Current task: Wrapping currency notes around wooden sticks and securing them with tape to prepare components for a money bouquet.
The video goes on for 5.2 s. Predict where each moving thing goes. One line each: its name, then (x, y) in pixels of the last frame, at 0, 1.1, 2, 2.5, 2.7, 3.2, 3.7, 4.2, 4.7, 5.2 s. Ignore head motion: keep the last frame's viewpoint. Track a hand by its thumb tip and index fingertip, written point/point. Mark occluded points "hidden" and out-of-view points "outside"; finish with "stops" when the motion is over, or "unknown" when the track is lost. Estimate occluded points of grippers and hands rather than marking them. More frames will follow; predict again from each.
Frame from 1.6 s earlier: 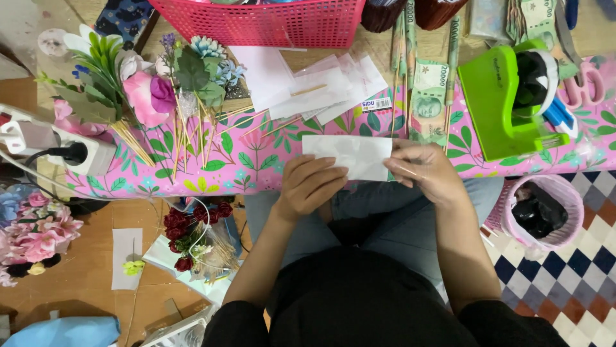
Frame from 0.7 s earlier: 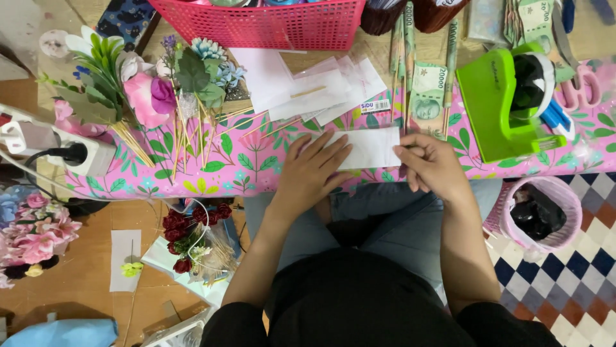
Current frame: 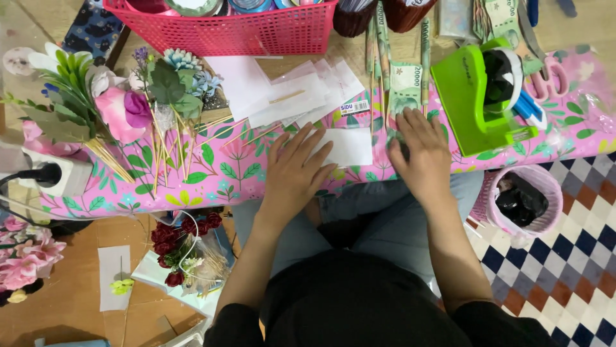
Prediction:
green 20000 rupiah banknote: (405, 96) (365, 175) (340, 155) (337, 153) (338, 153) (338, 153) (336, 152) (342, 159) (356, 161) (491, 142)
left hand: (337, 163)/(334, 141) (340, 160)/(332, 138) (354, 187)/(334, 139) (346, 176)/(333, 139) (342, 181)/(332, 138) (332, 191)/(315, 140) (323, 195)/(311, 140) (314, 175)/(290, 136) (337, 122)/(350, 108) (367, 137)/(364, 118)
right hand: (392, 137)/(398, 113) (404, 155)/(400, 151) (378, 143)/(389, 146) (316, 201)/(334, 141) (329, 193)/(344, 137) (340, 185)/(361, 134) (349, 183)/(363, 138) (376, 170)/(392, 145) (379, 164)/(399, 159) (525, 162)/(529, 155)

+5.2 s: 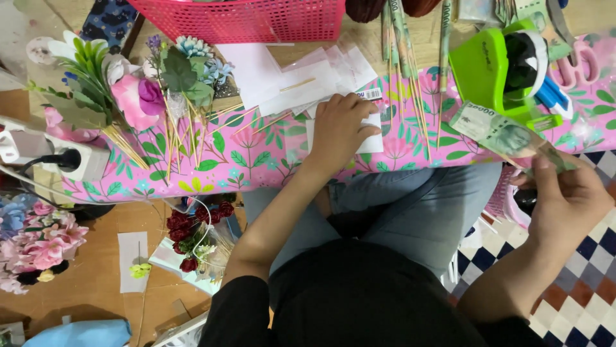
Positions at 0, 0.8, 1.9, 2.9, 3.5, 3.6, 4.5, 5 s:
white paper slip: (358, 140) (358, 140) (347, 139) (344, 146) (337, 143) (335, 151) hidden hidden
green 20000 rupiah banknote: (508, 138) (440, 129) (410, 137) (418, 150) (405, 151) (400, 150) (371, 152) (365, 152)
clear plastic sleeve: (348, 138) (347, 134) (348, 137) (349, 145) (343, 144) (344, 147) (352, 149) (359, 151)
left hand: (377, 131)/(374, 112) (376, 128)/(376, 116) (368, 161)/(368, 102) (369, 131)/(369, 130) (358, 173)/(357, 101) (354, 174)/(358, 115) (375, 176)/(384, 126) (384, 173)/(391, 127)
right hand: (545, 159)/(549, 152) (474, 149)/(476, 162) (448, 140)/(462, 157) (444, 157)/(443, 151) (433, 153)/(429, 146) (427, 154)/(423, 148) (412, 156)/(415, 149) (406, 158)/(409, 151)

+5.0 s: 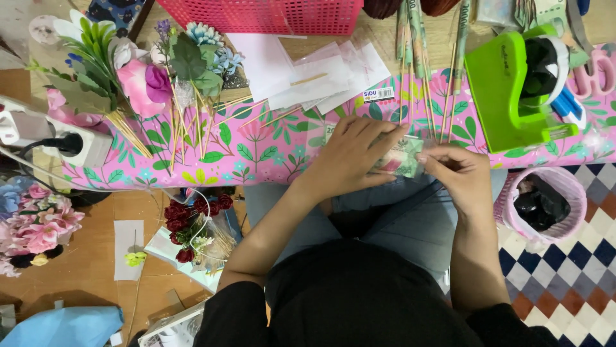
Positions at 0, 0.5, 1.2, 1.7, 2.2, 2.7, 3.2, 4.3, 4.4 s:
white paper slip: hidden hidden (399, 135) (399, 143) (400, 139) (399, 139) (397, 137) (473, 130) (475, 121)
green 20000 rupiah banknote: (380, 151) (385, 150) (398, 156) (397, 162) (396, 159) (396, 158) (391, 157) (329, 128) (330, 129)
clear plastic sleeve: (373, 150) (385, 150) (403, 156) (402, 162) (401, 159) (401, 159) (397, 158) (335, 128) (336, 128)
left hand: (396, 174)/(409, 127) (411, 179)/(421, 127) (347, 148)/(344, 123) (349, 148)/(347, 137) (348, 142)/(344, 118) (355, 149)/(352, 138) (352, 147)/(355, 141) (295, 129)/(286, 116) (301, 128)/(284, 107)
right hand: (419, 160)/(422, 152) (424, 160)/(428, 148) (432, 163)/(449, 143) (428, 170)/(438, 172) (431, 169)/(437, 167) (426, 169)/(435, 162) (428, 167)/(435, 162) (507, 143)/(504, 142) (508, 142)/(504, 138)

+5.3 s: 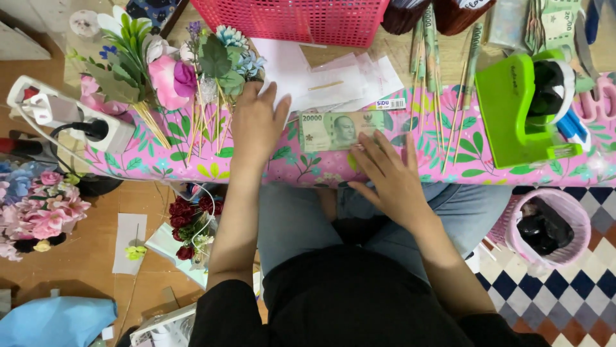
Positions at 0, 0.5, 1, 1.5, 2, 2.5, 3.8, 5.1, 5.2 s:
green 20000 rupiah banknote: (343, 131) (355, 135) (353, 136) (357, 131) (375, 138) (360, 144) (353, 132) (357, 138) (357, 138)
clear plastic sleeve: (348, 131) (360, 135) (358, 136) (363, 131) (380, 138) (366, 144) (358, 131) (361, 136) (361, 137)
left hand: (288, 98)/(275, 85) (308, 73)/(270, 58) (327, 99)/(290, 76) (378, 166)/(382, 135) (366, 149)/(371, 134) (359, 147)/(346, 110) (376, 194)/(367, 136) (361, 170)/(358, 142) (354, 172)/(353, 147)
right hand: (349, 178)/(351, 145) (361, 182)/(361, 151) (364, 177)/(365, 146) (426, 150)/(423, 136) (426, 145)/(424, 141) (405, 135)/(421, 109) (419, 157)/(430, 149) (412, 135)/(415, 131) (411, 135)/(416, 130)

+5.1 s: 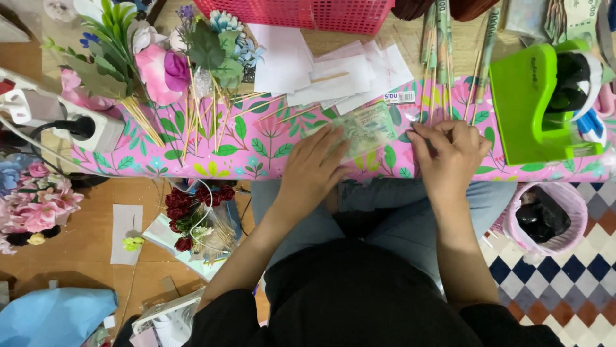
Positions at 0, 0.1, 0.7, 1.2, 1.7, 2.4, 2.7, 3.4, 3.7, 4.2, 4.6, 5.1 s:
green 20000 rupiah banknote: (353, 134) (353, 134) (354, 133) (356, 139) (360, 141) (368, 131) (372, 129) (368, 130) (357, 136) (367, 122) (351, 104) (368, 138)
clear plastic sleeve: (358, 132) (358, 133) (359, 131) (361, 137) (364, 139) (373, 131) (377, 129) (373, 130) (363, 136) (374, 118) (360, 99) (373, 136)
left hand: (357, 168)/(354, 139) (349, 170)/(349, 144) (390, 171)/(388, 155) (409, 177)/(400, 121) (404, 184)/(401, 128) (410, 163)/(417, 139) (399, 151)/(404, 130) (358, 136)/(365, 125) (340, 171)/(356, 140) (334, 130)/(344, 113) (339, 124)/(356, 113) (376, 168)/(375, 151)
right hand: (412, 130)/(416, 125) (411, 130)/(416, 125) (419, 119)/(427, 124) (428, 121)/(438, 128) (521, 113)/(527, 113) outside outside outside (612, 132)/outside outside unknown

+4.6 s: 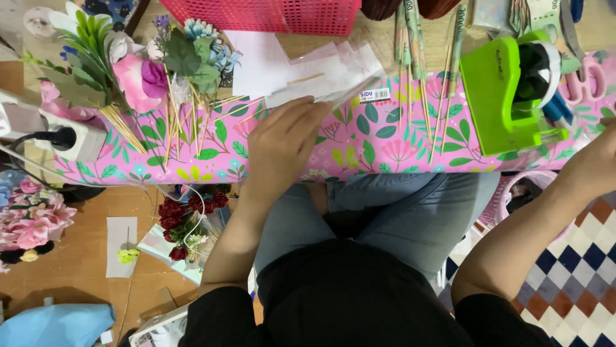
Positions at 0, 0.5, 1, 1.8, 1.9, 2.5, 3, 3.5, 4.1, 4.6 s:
green 20000 rupiah banknote: (332, 99) (353, 132) (350, 137) (363, 159) (364, 158) (367, 166) (365, 166) stops
clear plastic sleeve: (340, 93) (358, 131) (355, 135) (366, 155) (367, 155) (368, 162) (365, 163) (361, 169) stops
left hand: (321, 119)/(336, 107) (363, 161)/(360, 145) (384, 159)/(379, 116) (379, 132)/(379, 101) (383, 131)/(384, 111) (367, 135)/(370, 121) (350, 126)/(355, 109) (349, 127)/(357, 128) (352, 128)/(355, 133) (348, 139)/(358, 128)

